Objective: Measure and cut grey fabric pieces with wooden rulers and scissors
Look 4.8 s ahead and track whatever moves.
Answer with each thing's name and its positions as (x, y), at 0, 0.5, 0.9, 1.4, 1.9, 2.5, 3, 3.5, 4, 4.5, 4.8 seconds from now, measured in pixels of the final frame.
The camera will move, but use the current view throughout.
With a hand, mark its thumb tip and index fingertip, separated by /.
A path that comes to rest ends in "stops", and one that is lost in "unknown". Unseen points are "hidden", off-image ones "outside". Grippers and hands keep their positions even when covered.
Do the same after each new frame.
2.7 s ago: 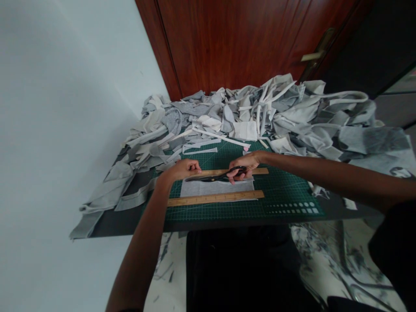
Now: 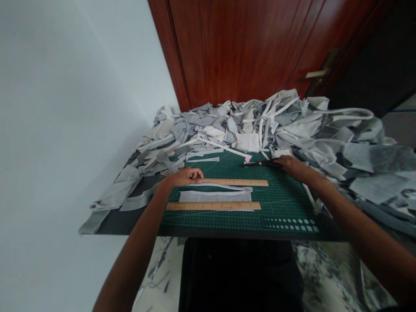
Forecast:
wooden ruler: (226, 182) (226, 182) (226, 182) (226, 182) (226, 182) (225, 183) (233, 178) (224, 201) (217, 201) (216, 200) (214, 194)
thin grey fabric strip: (220, 185) (220, 185) (219, 185) (245, 178) hidden hidden hidden hidden hidden hidden hidden
left hand: (201, 183)/(202, 180) (205, 179)/(202, 178) (205, 177)/(203, 177) (205, 178)/(205, 177) (204, 178)/(205, 177) (203, 177)/(206, 175) (203, 220)/(212, 214) (213, 223)/(222, 208) (214, 223)/(223, 207) (220, 221)/(225, 206) (223, 219)/(226, 208)
right hand: (283, 166)/(271, 165) (239, 192)/(238, 190) (234, 190)/(235, 189) (259, 166)/(259, 171) (275, 163)/(269, 158) (243, 186)/(241, 184) (252, 185)/(242, 180) (241, 209)/(227, 201) (234, 208)/(221, 199) (228, 203)/(221, 199) (225, 196)/(220, 195)

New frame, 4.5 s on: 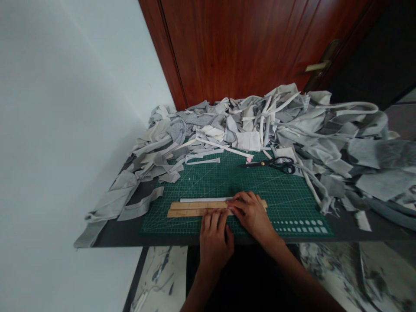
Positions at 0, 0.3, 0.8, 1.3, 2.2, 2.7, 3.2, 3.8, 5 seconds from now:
wooden ruler: (219, 205) (217, 199) (216, 206) (219, 206) (220, 202) (219, 201) (220, 195) stops
left hand: (224, 226)/(229, 211) (228, 224)/(230, 212) (227, 221)/(228, 210) (228, 221)/(229, 210) (228, 221)/(230, 211) (228, 221)/(229, 210) (228, 221)/(229, 210) (224, 219)/(228, 212) (203, 196)/(207, 194)
right hand: (232, 206)/(224, 203) (229, 200)/(223, 198) (236, 209)/(231, 206) (240, 211)/(230, 205) (234, 200)/(230, 200) (230, 202)/(227, 200) (231, 197)/(229, 199) (232, 195)/(229, 193) (234, 193)/(231, 194)

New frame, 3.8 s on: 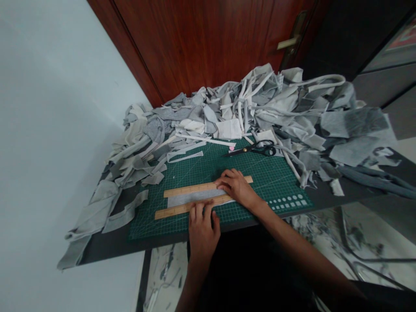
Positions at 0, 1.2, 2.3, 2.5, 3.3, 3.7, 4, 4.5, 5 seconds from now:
pink tailor's chalk: (231, 147) (231, 147) (231, 147) (231, 147) (231, 148) (231, 147) (222, 158) (208, 192) (210, 193)
left hand: (212, 211)/(215, 204) (189, 193)/(193, 190) (197, 197)/(203, 191) (197, 197)/(203, 192) (195, 198)/(200, 187) (194, 200)/(203, 190) (194, 200)/(203, 191) (194, 203)/(206, 191) (201, 200)/(206, 192)
right hand: (218, 186)/(215, 185) (219, 185)/(217, 186) (219, 185)/(217, 186) (220, 186)/(218, 187) (233, 146)/(231, 148) (231, 147)/(231, 147) (221, 160)/(219, 157) (210, 193)/(208, 195) (211, 194)/(210, 195)

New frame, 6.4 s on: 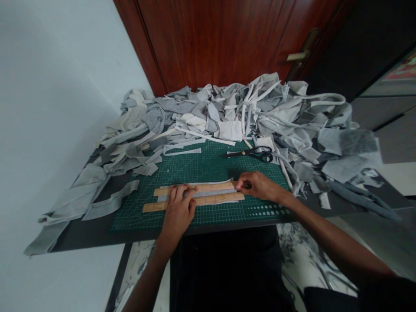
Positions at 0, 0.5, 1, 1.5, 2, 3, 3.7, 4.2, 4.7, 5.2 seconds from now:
pink tailor's chalk: (237, 188) (217, 189) (208, 190) (234, 188) (207, 191) (194, 192) (201, 192) (197, 191) (202, 192) (207, 192)
left hand: (191, 198)/(199, 190) (195, 196)/(197, 192) (196, 196)/(198, 192) (195, 195)/(198, 191) (196, 196)/(198, 191) (191, 197)/(186, 177) (192, 198)/(190, 185) stops
right hand: (240, 189)/(238, 190) (218, 190)/(217, 191) (210, 191)/(208, 192) (235, 189)/(234, 191) (210, 191)/(208, 191) (195, 193)/(193, 194) (203, 192)/(200, 192) (199, 193)/(197, 194) (204, 192)/(202, 193) (207, 193)/(207, 193)

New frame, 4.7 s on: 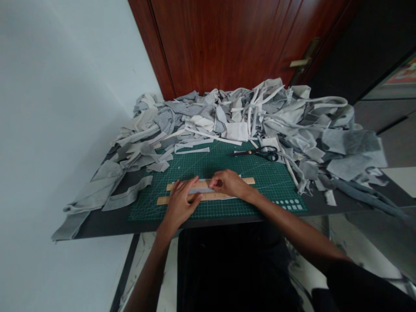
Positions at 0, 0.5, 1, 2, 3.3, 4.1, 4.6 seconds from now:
pink tailor's chalk: (211, 186) (217, 185) (200, 187) (215, 185) (219, 180) (180, 186) (169, 191)
left hand: (201, 193)/(200, 178) (196, 192)/(199, 180) (187, 195)/(181, 181) (186, 195)/(184, 189) (185, 195)/(186, 188) (225, 202)/(221, 188) (224, 202)/(221, 181)
right hand: (213, 187)/(211, 188) (216, 187)/(216, 188) (201, 188)/(199, 189) (216, 187)/(214, 187) (219, 180)/(218, 181) (182, 188)/(179, 189) (172, 190)/(169, 192)

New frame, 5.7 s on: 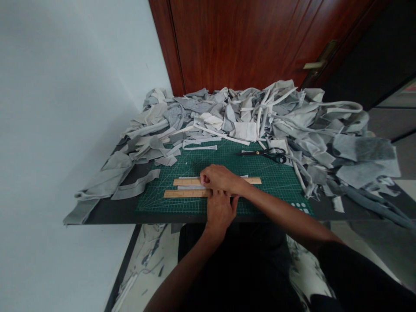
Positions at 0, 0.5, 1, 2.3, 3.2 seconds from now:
pink tailor's chalk: (203, 183) (195, 184) (192, 185) (183, 177) (189, 182)
right hand: (205, 183)/(205, 185) (198, 184)/(197, 186) (194, 184)/(193, 186) (184, 178)/(182, 180) (192, 183)/(190, 185)

